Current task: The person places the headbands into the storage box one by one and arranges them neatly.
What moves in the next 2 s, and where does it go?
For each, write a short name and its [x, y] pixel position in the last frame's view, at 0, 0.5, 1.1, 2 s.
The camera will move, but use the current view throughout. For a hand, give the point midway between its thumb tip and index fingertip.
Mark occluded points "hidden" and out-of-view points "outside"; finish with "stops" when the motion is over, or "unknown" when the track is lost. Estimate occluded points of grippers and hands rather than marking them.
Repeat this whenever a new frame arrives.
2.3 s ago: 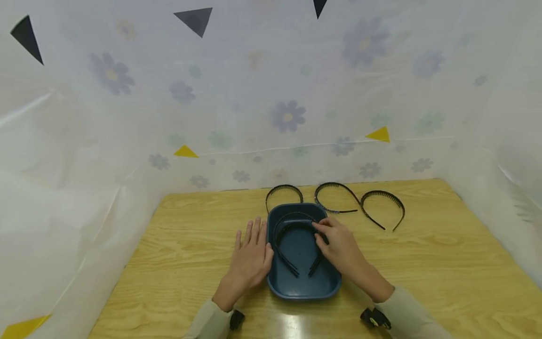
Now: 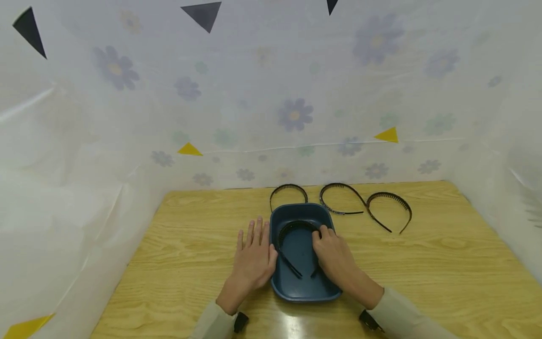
right hand: [324, 242] [322, 239] [332, 222] [359, 201]

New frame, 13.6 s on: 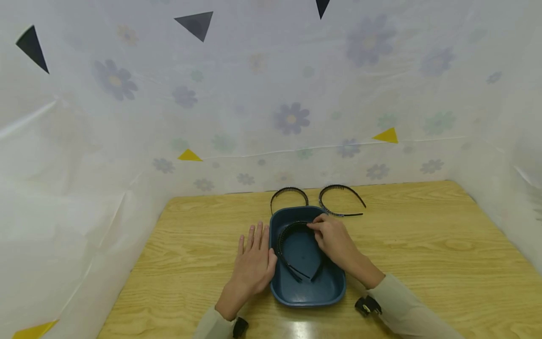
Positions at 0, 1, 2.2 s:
right hand: [313, 228] [312, 231] [330, 209]

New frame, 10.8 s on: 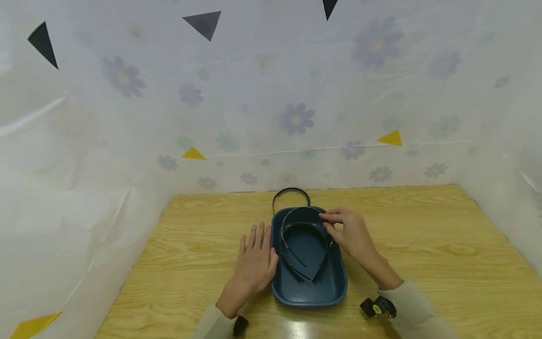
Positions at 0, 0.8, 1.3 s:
black toothed headband: [306, 234] [305, 243] [305, 246]

